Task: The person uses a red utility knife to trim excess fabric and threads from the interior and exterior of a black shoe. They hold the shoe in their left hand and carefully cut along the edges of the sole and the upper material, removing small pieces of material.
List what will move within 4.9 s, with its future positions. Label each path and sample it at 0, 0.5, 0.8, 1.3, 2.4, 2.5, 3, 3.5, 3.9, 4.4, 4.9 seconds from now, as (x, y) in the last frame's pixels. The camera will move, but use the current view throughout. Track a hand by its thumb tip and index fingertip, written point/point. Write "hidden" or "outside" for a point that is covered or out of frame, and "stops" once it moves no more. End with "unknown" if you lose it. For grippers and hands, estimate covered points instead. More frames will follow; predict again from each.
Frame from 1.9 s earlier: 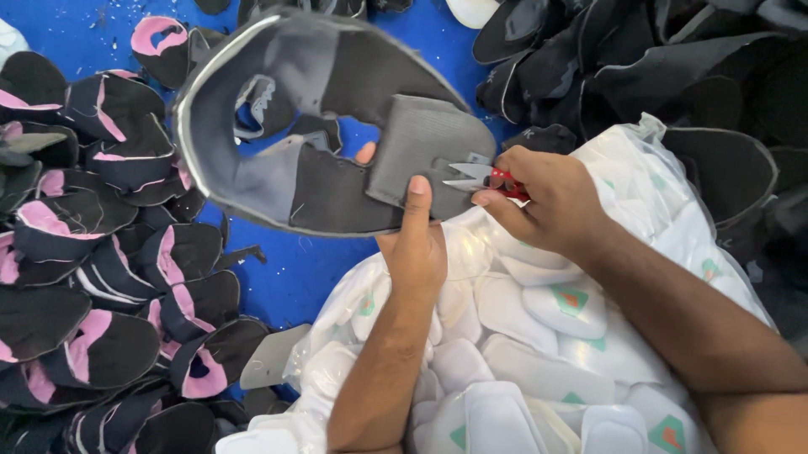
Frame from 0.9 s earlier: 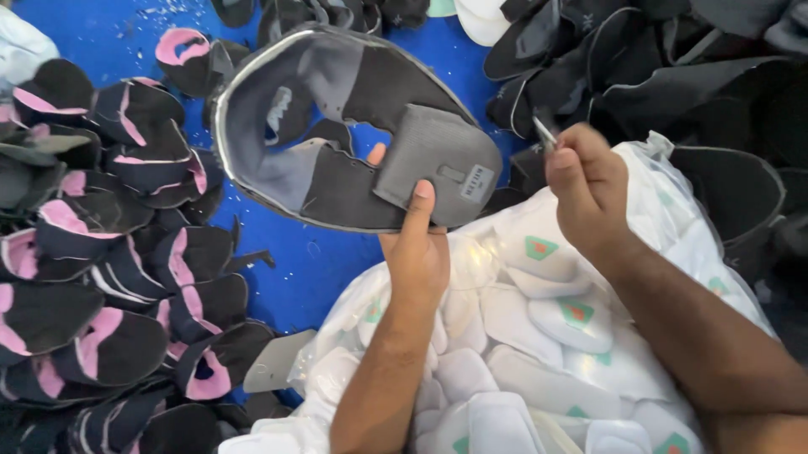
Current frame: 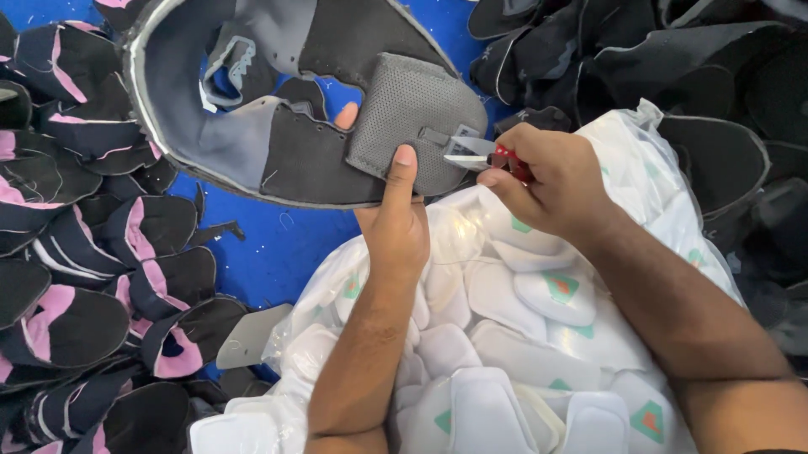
red-handled thread snips: (490, 155) (596, 104) (623, 75) (566, 148) (601, 124) (595, 127) (562, 143) (678, 91) (563, 122) (524, 149) (528, 148)
black and grey shoe upper: (303, 95) (345, 91) (384, 92) (455, 200) (375, 110) (344, 128) (499, 98) (516, 135) (419, 98) (428, 103) (441, 107)
left hand: (409, 154)/(354, 104) (427, 161)/(382, 110) (464, 172)/(430, 119) (385, 163)/(376, 151) (407, 173)/(402, 167) (387, 178)/(369, 157) (484, 204)/(479, 162) (448, 201)/(470, 159) (409, 166)/(377, 129) (424, 166)/(414, 147) (428, 168)/(412, 136)
right hand: (481, 178)/(504, 159) (559, 113)/(571, 128) (599, 77)/(574, 102) (554, 158)/(519, 163) (562, 122)/(555, 122) (524, 150)/(523, 164) (529, 143)/(497, 161) (607, 110)/(625, 57) (568, 140)/(578, 134) (510, 168)/(542, 141) (526, 170)/(545, 165)

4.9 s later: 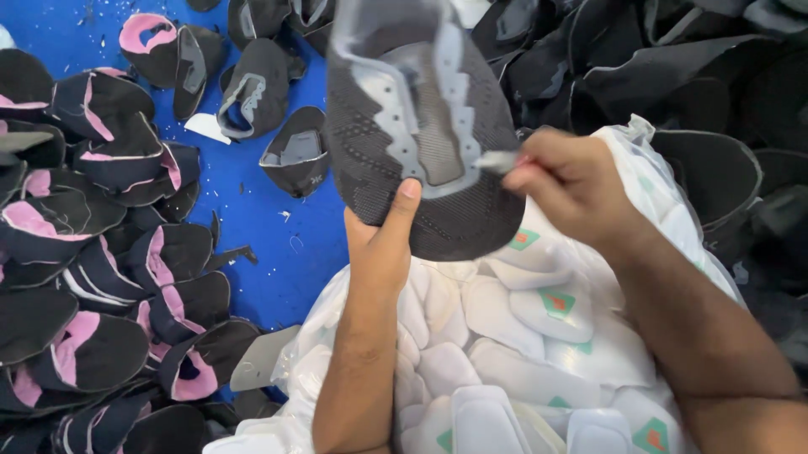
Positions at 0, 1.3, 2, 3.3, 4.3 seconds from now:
red-handled thread snips: (511, 161) (521, 168) (567, 186) (497, 184) (550, 157)
black and grey shoe upper: (425, 126) (463, 155) (448, 155) (453, 196) (437, 191)
left hand: (415, 183)/(401, 153) (420, 194)/(448, 172) (444, 229)/(450, 184) (405, 192)/(407, 168) (408, 194)/(414, 173)
right hand: (510, 182)/(530, 177) (502, 189)/(540, 172) (502, 203)/(522, 164) (482, 211)/(514, 183) (538, 173)/(543, 165)

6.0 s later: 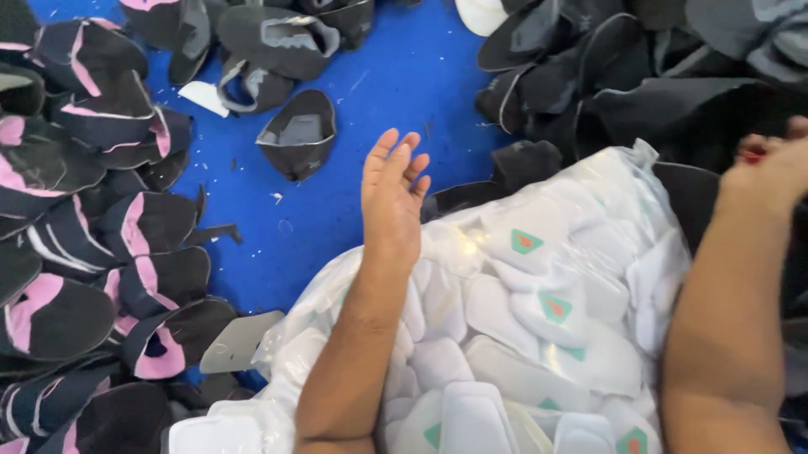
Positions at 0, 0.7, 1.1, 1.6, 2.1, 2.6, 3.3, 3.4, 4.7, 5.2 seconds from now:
red-handled thread snips: (752, 154) (685, 108) (689, 96) (537, 129) (516, 163) hidden hidden hidden hidden hidden
bunch of black shoe uppers: (526, 164) (526, 164) (526, 164) (518, 149) (493, 177) (501, 167) (515, 136) (520, 132) (596, 54) (600, 112)
clear plastic bag of white shoe tongues: (499, 322) (499, 322) (499, 322) (494, 314) (464, 305) (443, 300) (435, 328) (436, 333) (478, 310) (478, 310)
left hand: (405, 148)/(398, 131) (398, 141)/(396, 125) (399, 139)/(397, 123) (520, 252)/(522, 214) (535, 263)/(535, 218) (527, 249)/(507, 200) (499, 222)/(471, 199) (496, 223)/(469, 195) (425, 164)/(420, 144) (378, 139)/(455, 154)
right hand: outside/(789, 96) (669, 110)/(684, 119) (688, 101)/(683, 92) (541, 145)/(531, 142) (509, 186)/(529, 177) (509, 195)/(518, 157) (508, 170)/(535, 114) (510, 167)/(540, 108) (653, 59)/outside unknown

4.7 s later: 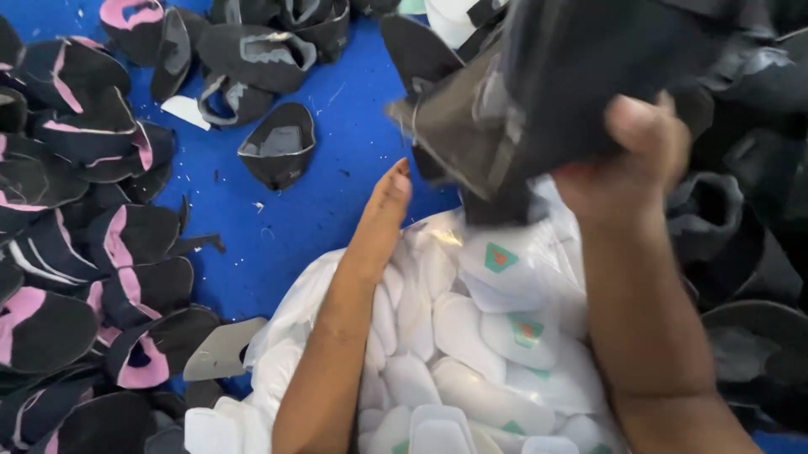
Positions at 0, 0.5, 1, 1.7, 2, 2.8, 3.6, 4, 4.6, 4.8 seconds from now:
red-handled thread snips: hidden hidden hidden hidden (456, 165) (481, 153) (517, 140) (493, 134) (601, 113) (615, 118)
black and grey shoe upper: hidden (428, 164) (352, 116) (310, 124) (322, 131) (327, 126) (386, 145) (385, 143) (459, 194) (472, 197)
bunch of black shoe uppers: (568, 95) (575, 145) (579, 178) (619, 118) stops
left hand: (410, 183)/(407, 161) (366, 156)/(441, 173) (348, 160)/(352, 131) (275, 172)/(302, 135) (278, 172)/(306, 130) (289, 178)/(315, 123) (370, 166)/(368, 133) (365, 161)/(370, 132) (410, 185)/(364, 146) (299, 176)/(301, 118)

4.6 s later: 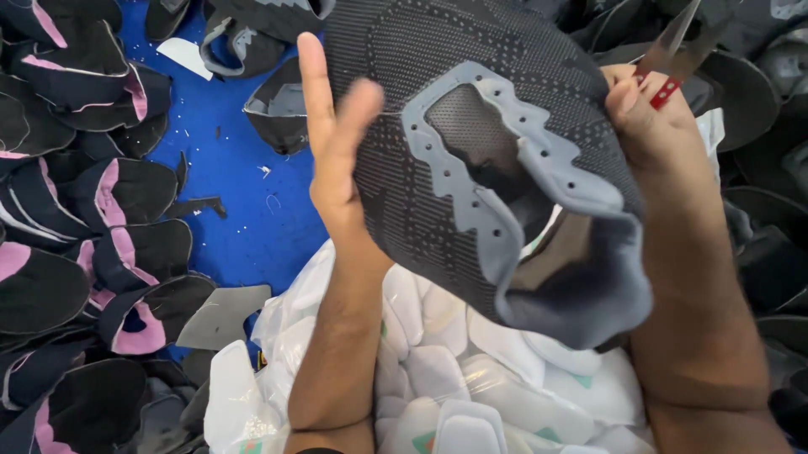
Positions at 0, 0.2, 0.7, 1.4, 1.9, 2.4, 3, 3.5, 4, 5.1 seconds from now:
red-handled thread snips: (663, 73) (678, 81) (589, 82) (664, 57) (556, 149) (536, 144) (613, 110) (474, 199) (617, 162) (549, 261)
black and grey shoe upper: (486, 164) (495, 165) (417, 65) (458, 95) (425, 79) (460, 104) (465, 103) (540, 91) (483, 132) (513, 206)
left hand: (432, 151)/(382, 100) (299, 134)/(300, 60) (341, 139)/(386, 100) (425, 155)/(426, 111) (429, 172)/(402, 112) (442, 187)/(431, 136) (457, 184)/(448, 134) (507, 186)/(515, 182) (479, 163)/(476, 133) (480, 269)/(491, 246)
right hand: (627, 96)/(571, 111) (634, 96)/(579, 101) (631, 46)/(576, 115) (625, 80)/(623, 82) (543, 173)/(574, 141) (517, 170)/(554, 137) (579, 135)/(607, 122) (475, 230)/(489, 211) (615, 181)/(589, 179) (535, 277)/(568, 258)

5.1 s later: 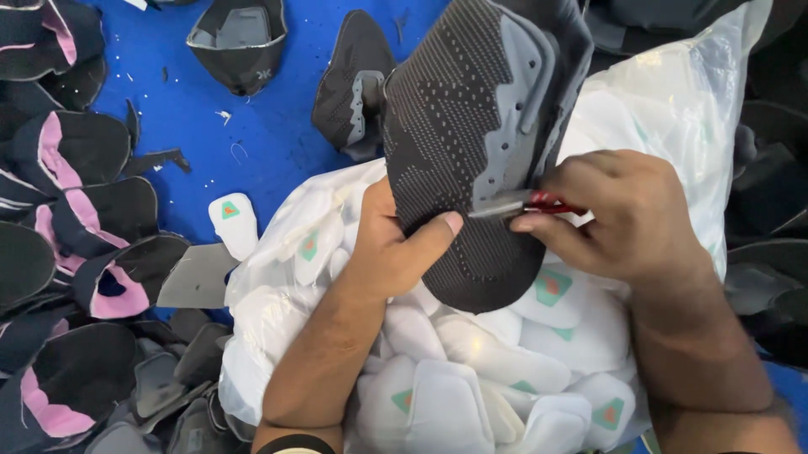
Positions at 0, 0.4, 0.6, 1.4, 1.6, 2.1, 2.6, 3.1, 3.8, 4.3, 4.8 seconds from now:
red-handled thread snips: (530, 203) (537, 198) (704, 182) (658, 142) (661, 186) (607, 190) (582, 208) (595, 176) (627, 135) (613, 237) (614, 211)
black and grey shoe upper: (486, 139) (473, 130) (463, 127) (499, 211) (513, 221) (492, 220) (489, 275) (511, 263) (549, 272) (539, 268) (531, 244)
left hand: (449, 218)/(461, 191) (441, 213)/(451, 173) (426, 204)/(430, 159) (447, 296)/(471, 237) (443, 318)/(477, 295) (436, 180)/(388, 98) (433, 228)/(468, 201) (475, 215)/(497, 148) (509, 279)/(537, 266) (502, 238)/(495, 239) (533, 296)/(535, 169)
right hand: (514, 223)/(552, 198) (540, 216)/(574, 191) (658, 216)/(653, 177) (614, 168)/(606, 124) (599, 171)/(624, 95) (551, 199)/(577, 161) (528, 227)/(568, 185) (537, 202)/(570, 161) (570, 157)/(603, 138) (568, 261)/(548, 196) (571, 204)/(562, 194)

